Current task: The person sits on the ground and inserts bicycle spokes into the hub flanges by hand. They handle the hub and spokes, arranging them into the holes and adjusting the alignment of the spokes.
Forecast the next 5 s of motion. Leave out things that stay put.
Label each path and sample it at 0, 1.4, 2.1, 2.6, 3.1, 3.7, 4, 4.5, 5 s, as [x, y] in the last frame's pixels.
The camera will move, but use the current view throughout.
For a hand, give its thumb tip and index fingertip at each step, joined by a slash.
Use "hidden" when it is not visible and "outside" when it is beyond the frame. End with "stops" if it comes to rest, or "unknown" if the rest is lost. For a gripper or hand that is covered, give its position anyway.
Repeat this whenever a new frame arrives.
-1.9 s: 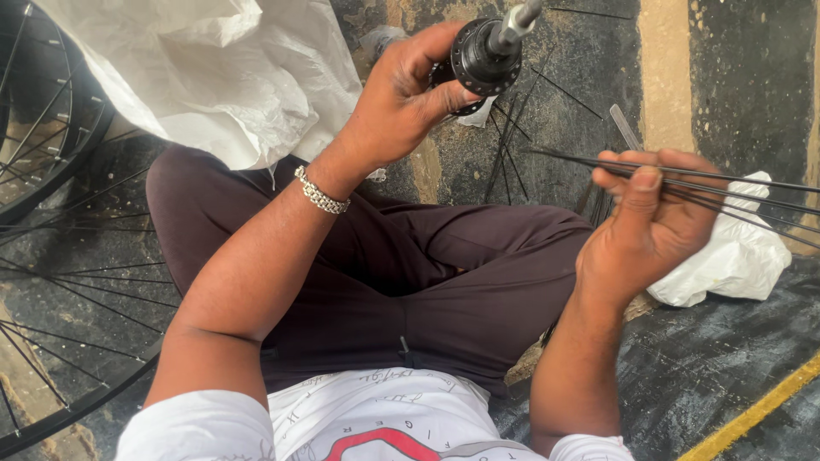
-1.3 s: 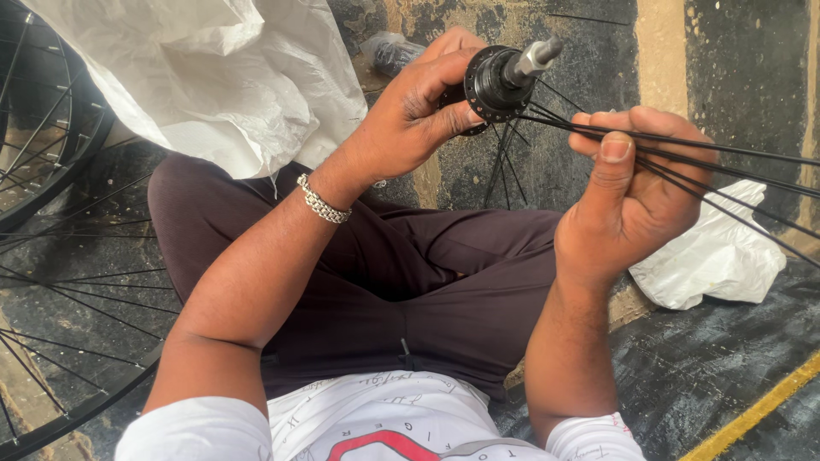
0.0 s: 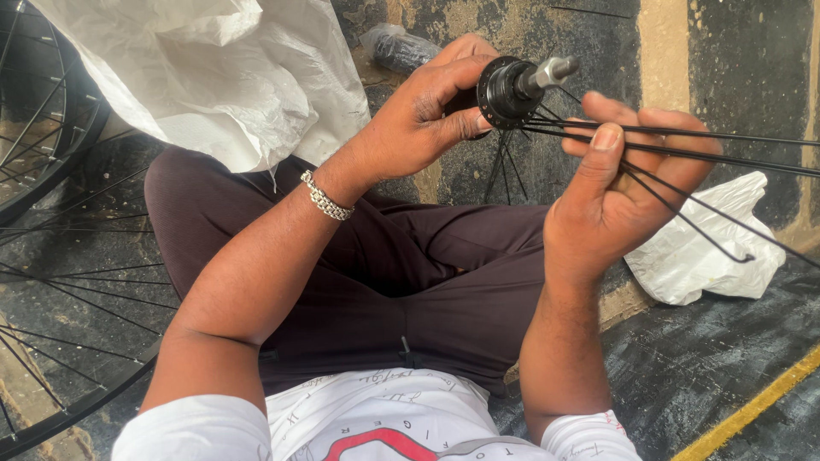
black bicycle hub: [507, 92] [467, 55] [480, 60] [463, 109] [479, 130] stops
bunch of black spokes: [666, 149] [446, 247] [499, 224] [666, 231] [668, 212] [663, 209] [659, 210] [650, 227] [653, 240]
left hand: [496, 133]/[514, 90] [471, 94]/[471, 21] [490, 101]/[489, 33] [478, 132]/[462, 101] [478, 155]/[472, 125] [475, 157]/[470, 128] [481, 159]/[476, 126] [482, 162]/[476, 127] [484, 167]/[474, 129]
right hand: [617, 124]/[642, 123] [443, 245]/[435, 249] [458, 243]/[456, 233] [620, 220]/[621, 206] [661, 205]/[694, 188] [652, 196]/[668, 188] [660, 207]/[687, 193] [639, 224]/[667, 206] [629, 224]/[651, 209]

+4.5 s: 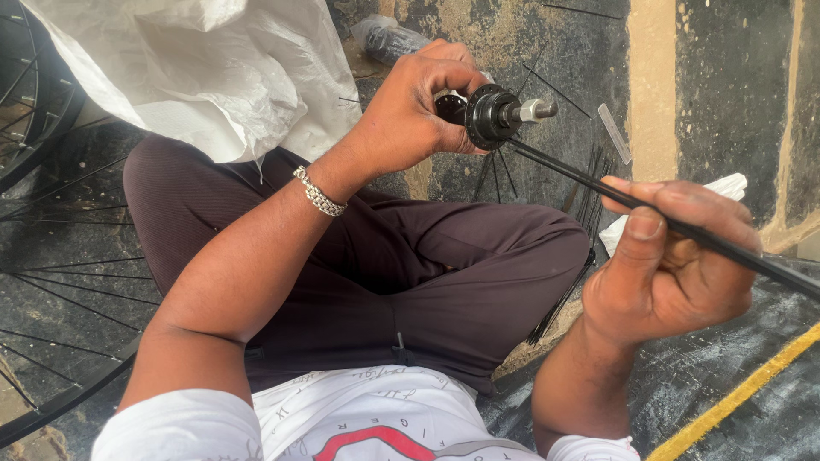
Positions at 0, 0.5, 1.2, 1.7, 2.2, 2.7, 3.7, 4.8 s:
black bicycle hub: [487, 117] [487, 118] [489, 139] [481, 136] [474, 126] [482, 146] [478, 162] [481, 160]
bunch of black spokes: [660, 215] [663, 229] [656, 135] [656, 171] [656, 200] [658, 207] [652, 181] [651, 199]
left hand: [485, 151]/[480, 115] [488, 156]/[478, 117] [478, 166]/[491, 131] [489, 172]/[481, 127] [487, 171]/[519, 95] [484, 202]/[520, 129] [482, 220]/[531, 144] [487, 236]/[497, 140]
right hand: [649, 212]/[678, 194] [639, 212]/[661, 198] [560, 149]/[572, 123] [601, 166]/[624, 151] [622, 195]/[650, 185] [674, 207]/[726, 188] [609, 170]/[634, 157] [643, 196]/[684, 182]

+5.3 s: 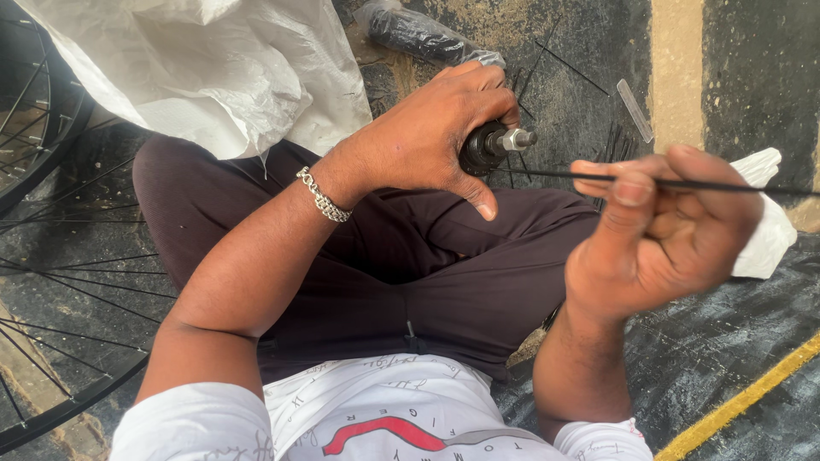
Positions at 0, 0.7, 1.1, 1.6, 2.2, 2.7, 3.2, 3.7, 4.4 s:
black bicycle hub: [484, 147] [483, 147] [484, 150] [487, 147] [499, 132] [507, 120] [515, 100] [509, 93] [492, 100]
bunch of black spokes: [666, 183] [673, 181] [651, 166] hidden hidden hidden hidden hidden hidden
bunch of black spokes: [499, 136] [499, 136] [499, 136] [499, 136] [499, 136] [499, 136] [501, 153] [555, 113] [519, 140]
left hand: [492, 228]/[502, 127] [490, 226]/[497, 125] [489, 230]/[500, 128] [492, 230]/[498, 125] [520, 195]/[525, 103] [512, 167]/[519, 100] [529, 146]/[523, 69] [523, 142]/[526, 54] [510, 159]/[527, 66]
right hand: [638, 168]/[672, 159] [655, 163]/[692, 145] [577, 164]/[606, 150] [543, 166]/[565, 131] [514, 145]/[502, 123] [512, 109]/[491, 110] [507, 124]/[516, 126] [567, 95]/[564, 83] [496, 135]/[492, 128]

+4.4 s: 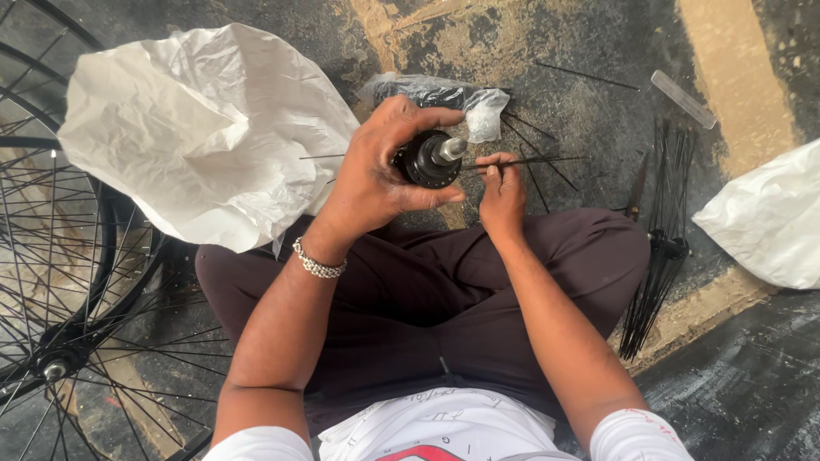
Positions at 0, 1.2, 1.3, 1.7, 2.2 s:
black bicycle hub: [429, 159] [420, 179] [421, 178] [427, 182] [430, 188]
bunch of black spokes: [519, 163] [621, 201] [618, 200] [600, 188] [591, 134]
left hand: [464, 206]/[454, 120] [446, 239]/[449, 137] [446, 240]/[452, 136] [447, 246]/[459, 137] [450, 250]/[441, 158]
right hand: [496, 162]/[490, 156] [595, 206]/[635, 188] [592, 203]/[629, 188] [544, 185]/[567, 170] [510, 182]/[516, 163]

